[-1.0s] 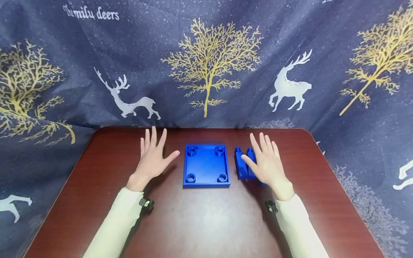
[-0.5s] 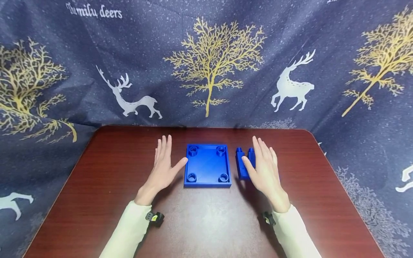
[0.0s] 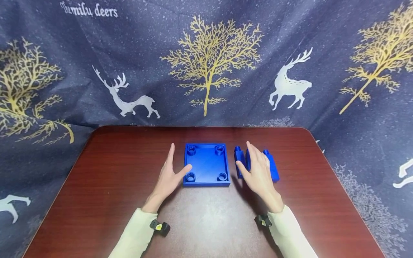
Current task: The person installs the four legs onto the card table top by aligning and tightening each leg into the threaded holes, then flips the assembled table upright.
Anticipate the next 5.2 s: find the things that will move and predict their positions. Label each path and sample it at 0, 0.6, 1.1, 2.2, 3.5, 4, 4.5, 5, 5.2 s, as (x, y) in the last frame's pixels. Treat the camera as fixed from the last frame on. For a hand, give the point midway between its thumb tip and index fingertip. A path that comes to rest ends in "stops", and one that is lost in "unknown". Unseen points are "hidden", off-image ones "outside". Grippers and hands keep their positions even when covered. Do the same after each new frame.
blue table leg: (239, 159) (239, 159) (240, 163) (239, 161) (241, 153) (229, 149) (212, 144) (204, 137) (202, 137)
left hand: (180, 154) (188, 163) (191, 166) stops
right hand: (242, 151) (238, 159) (236, 164) (241, 165) (245, 155) (233, 148) (216, 140) (208, 129) (204, 129)

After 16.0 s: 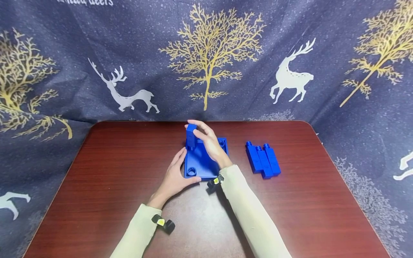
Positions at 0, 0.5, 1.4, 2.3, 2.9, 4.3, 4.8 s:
right hand: (189, 125) (189, 127) (189, 127) (189, 128) (214, 121) (262, 139) (256, 145)

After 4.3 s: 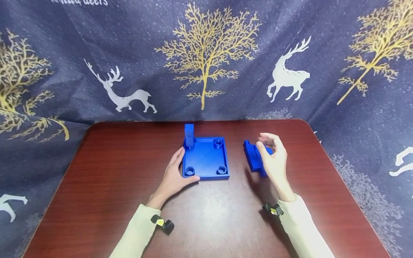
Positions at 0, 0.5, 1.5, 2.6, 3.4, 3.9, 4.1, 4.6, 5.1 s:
blue table leg: (251, 156) (251, 156) (251, 156) (246, 157) (245, 156) (245, 155) (245, 154) (249, 146) (245, 134)
right hand: (259, 138) (253, 143) (252, 151) (245, 152) (242, 159) (246, 157) (247, 155) (255, 144) (254, 130)

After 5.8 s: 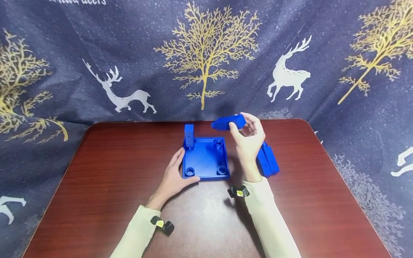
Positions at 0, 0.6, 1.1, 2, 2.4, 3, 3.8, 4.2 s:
blue table leg: (229, 123) (225, 132) (223, 133) (220, 135) stops
right hand: (235, 117) (227, 124) (222, 126) stops

